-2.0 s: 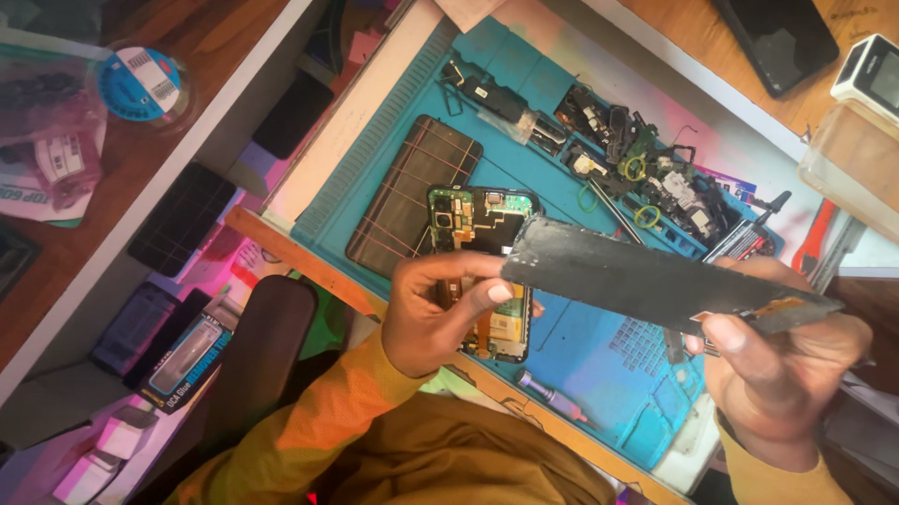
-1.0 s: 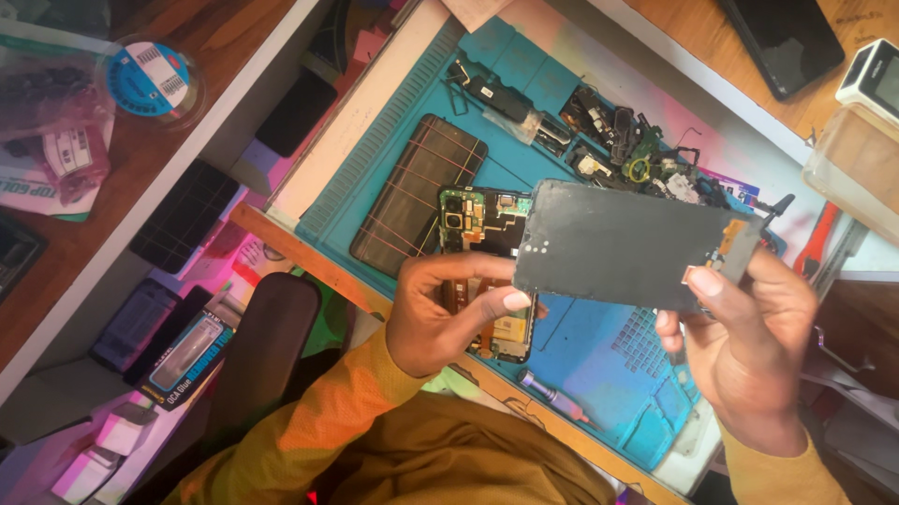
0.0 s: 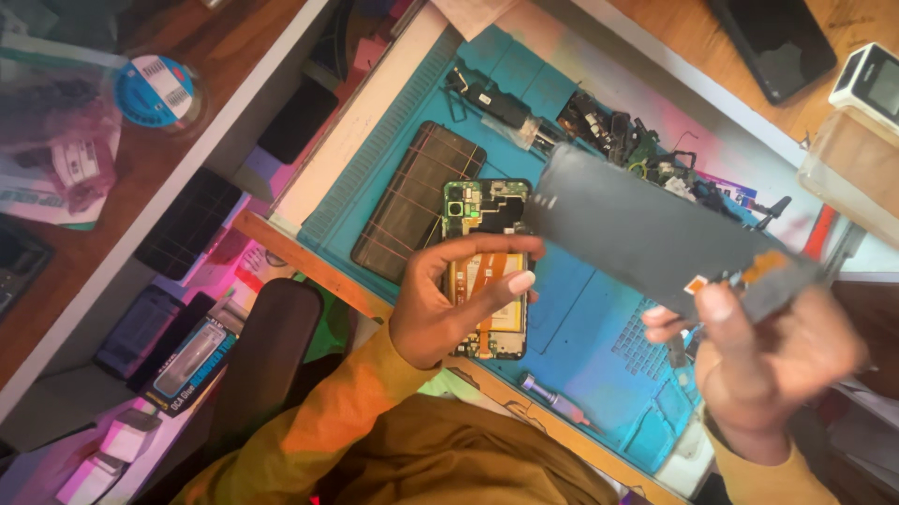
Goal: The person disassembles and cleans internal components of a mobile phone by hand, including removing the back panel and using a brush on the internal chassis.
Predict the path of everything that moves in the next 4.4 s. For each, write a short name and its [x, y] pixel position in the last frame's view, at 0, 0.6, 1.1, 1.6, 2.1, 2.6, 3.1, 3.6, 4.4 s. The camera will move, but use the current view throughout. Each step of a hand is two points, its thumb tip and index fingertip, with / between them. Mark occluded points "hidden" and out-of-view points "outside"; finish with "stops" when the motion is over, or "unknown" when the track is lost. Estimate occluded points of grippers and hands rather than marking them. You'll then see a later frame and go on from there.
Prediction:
dark phone display panel: [663, 241] outside hidden hidden hidden hidden hidden hidden hidden
phone chassis with battery and circuit board: [486, 268] [486, 265] [492, 264] [487, 265] [440, 241] [426, 240] [397, 209] [364, 194] [371, 196]
small pink screwdriver: [558, 401] [558, 401] [558, 401] [558, 401] [558, 401] [558, 401] [566, 408] [573, 414] hidden
left hand: [520, 285]/[531, 256] [515, 271]/[529, 254] [517, 265]/[529, 250] [510, 265]/[523, 248] [460, 229]/[456, 171] [441, 219]/[422, 142] [318, 173]/[332, 116] [282, 157]/[311, 109] [277, 156]/[321, 105]
right hand: [718, 285]/[713, 286] [896, 329]/[884, 311] unknown

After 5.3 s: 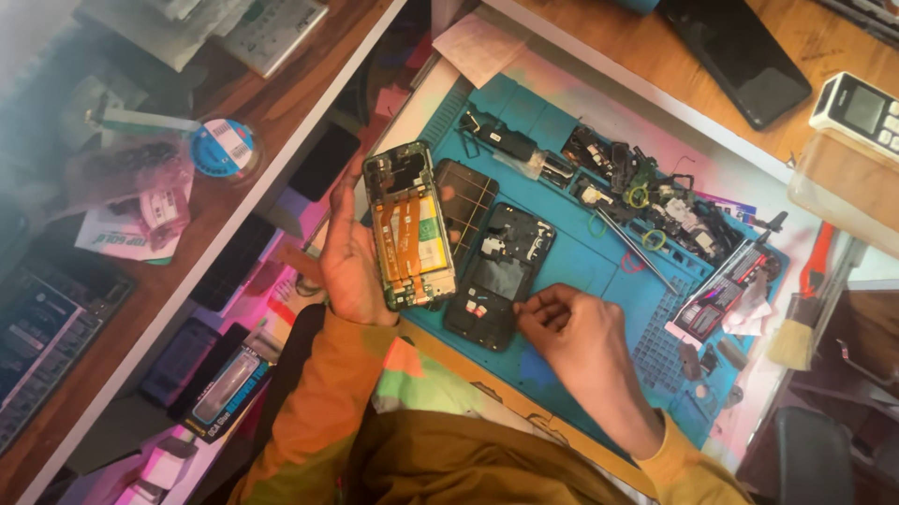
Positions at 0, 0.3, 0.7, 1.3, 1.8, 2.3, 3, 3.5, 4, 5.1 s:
phone chassis with battery and circuit board: [410, 226] [406, 227] [408, 230] [450, 245] [485, 327] [429, 283] [405, 279] [406, 275] [407, 277] [396, 272]
black phone back frame: [500, 276] [527, 288] [519, 293] [578, 279] [539, 271] [456, 230] [418, 220] [424, 216] [417, 221] [416, 217]
small pink screwdriver: hidden [607, 425] [607, 425] [607, 425] [610, 418] [613, 411] [664, 334] stops
red-handled brush: [808, 295] [808, 295] [808, 295] [808, 295] [808, 295] [808, 295] [796, 297] [788, 298] [750, 304] [626, 239]
left hand: [336, 192]/[367, 154] [335, 193]/[364, 153] [335, 192]/[372, 151] [436, 223]/[464, 191] [485, 246]/[525, 243] [392, 198]/[440, 181] [353, 188]/[399, 166] [356, 188]/[395, 164] [355, 188]/[402, 169] [359, 182]/[410, 170]
right hand: [524, 314]/[532, 311] [568, 301]/[576, 294] [514, 345]/[565, 263] [567, 335]/[618, 248] [515, 339]/[560, 228] [591, 410]/[600, 380] [804, 311]/[831, 310] [785, 318]/[811, 316] [760, 322]/[752, 298] [601, 255]/[601, 250]

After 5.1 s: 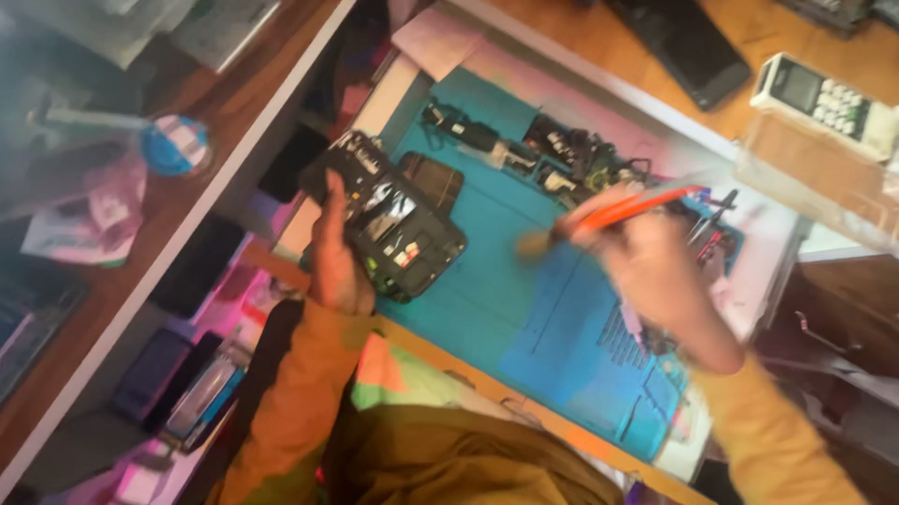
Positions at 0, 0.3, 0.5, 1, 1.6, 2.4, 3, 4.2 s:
black phone back frame: [385, 212] [397, 217] [389, 219] [388, 221] [373, 213] [381, 227] [397, 229] [401, 236]
red-handled brush: [590, 224] [628, 230] [581, 306] [579, 233] [486, 272] [633, 244] [609, 262] [590, 372]
left hand: [332, 181]/[382, 169] [333, 185]/[378, 170] [333, 188]/[377, 171] [333, 190]/[376, 174] [306, 182]/[371, 154] [324, 187]/[383, 167] [345, 183]/[403, 168] [354, 188]/[406, 170]
right hand: [571, 242]/[571, 238] [601, 255]/[606, 256] [577, 301]/[581, 301] [574, 223]/[564, 221] [481, 292]/[476, 288] [609, 270]/[598, 270] [610, 271]/[596, 268] [598, 395]/[597, 398]

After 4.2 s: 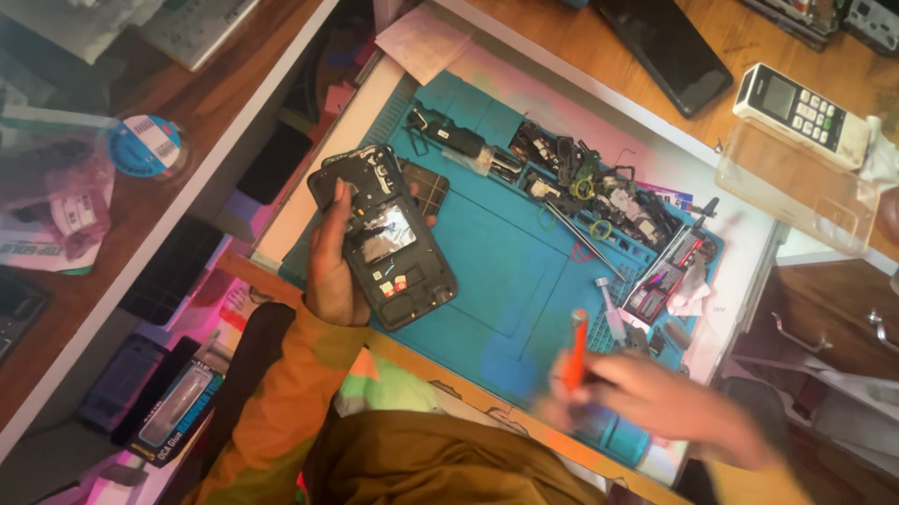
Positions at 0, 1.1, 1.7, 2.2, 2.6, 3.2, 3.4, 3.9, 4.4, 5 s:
phone chassis with battery and circuit board: hidden hidden hidden hidden hidden [460, 199] [461, 194] [438, 193] [440, 210] [432, 209]
black phone back frame: [382, 237] [403, 244] [402, 238] [401, 231] [404, 233] [467, 287] [473, 285] [461, 284] [453, 300] [453, 300]
red-handled brush: [573, 373] [702, 420] [741, 305] stops
left hand: [332, 188]/[387, 169] [369, 189]/[420, 174] [364, 184]/[425, 178] [369, 179]/[424, 169] [370, 179]/[428, 175] [448, 228]/[488, 242] [453, 234]/[485, 255] [387, 216]/[470, 215] [381, 221]/[475, 219] [386, 222]/[469, 224]
right hand: [580, 396]/[579, 398] [694, 411]/[690, 399] [734, 301]/[770, 289] [681, 391]/[689, 381] [684, 392]/[691, 390] [598, 361]/[587, 348] [525, 328]/[511, 330] [515, 321]/[497, 310] [492, 336]/[483, 321] [498, 337]/[493, 333]

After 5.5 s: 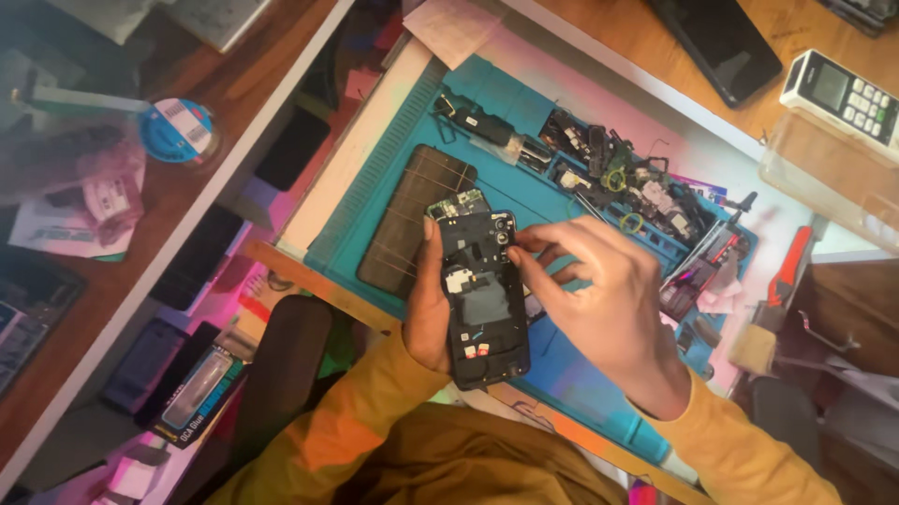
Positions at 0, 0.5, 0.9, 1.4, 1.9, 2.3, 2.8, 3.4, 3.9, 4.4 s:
phone chassis with battery and circuit board: [461, 208] [451, 217] [442, 216] [449, 216] [454, 216] [447, 218] [451, 216] [471, 218] stops
black phone back frame: [483, 300] [485, 305] [480, 302] [485, 305] [490, 304] [488, 305] [487, 307] [497, 313] stops
left hand: [425, 221]/[505, 225] [429, 243]/[496, 235] [419, 232]/[503, 238] [418, 232]/[499, 233] [435, 236]/[510, 239] [431, 236]/[508, 236] [423, 227]/[507, 237] [437, 230]/[521, 240] [440, 235]/[523, 243] [444, 236]/[521, 246]
right hand: [523, 254]/[525, 230] [505, 260]/[511, 253] [498, 255]/[508, 246] [548, 238]/[549, 233] [509, 253]/[518, 246] [504, 254]/[516, 239] [563, 231]/[555, 251] [554, 267]/[548, 241] [535, 283]/[540, 243] [531, 259]/[545, 236]

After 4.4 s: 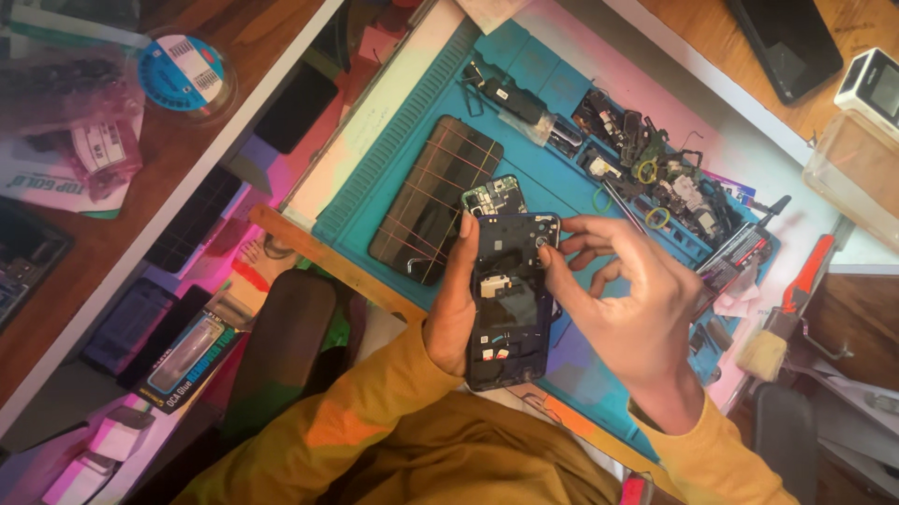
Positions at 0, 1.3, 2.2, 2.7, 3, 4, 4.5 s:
phone chassis with battery and circuit board: [494, 199] [510, 279] [510, 283] [517, 279] [550, 268] [539, 221] [556, 225]
black phone back frame: [513, 302] [607, 204] [543, 90] [550, 96] stops
left hand: [462, 216]/[543, 233] [478, 228]/[478, 182] [494, 227]/[521, 214] [491, 225]/[534, 209] [503, 255]/[532, 210] [528, 272]/[535, 268] [455, 316]/[462, 300]
right hand: [555, 250]/[574, 226] [648, 207]/[627, 218] [601, 68]/[575, 44] [617, 153]/[615, 129] [544, 337]/[589, 237] [546, 285]/[575, 204] [627, 280]/[642, 257]

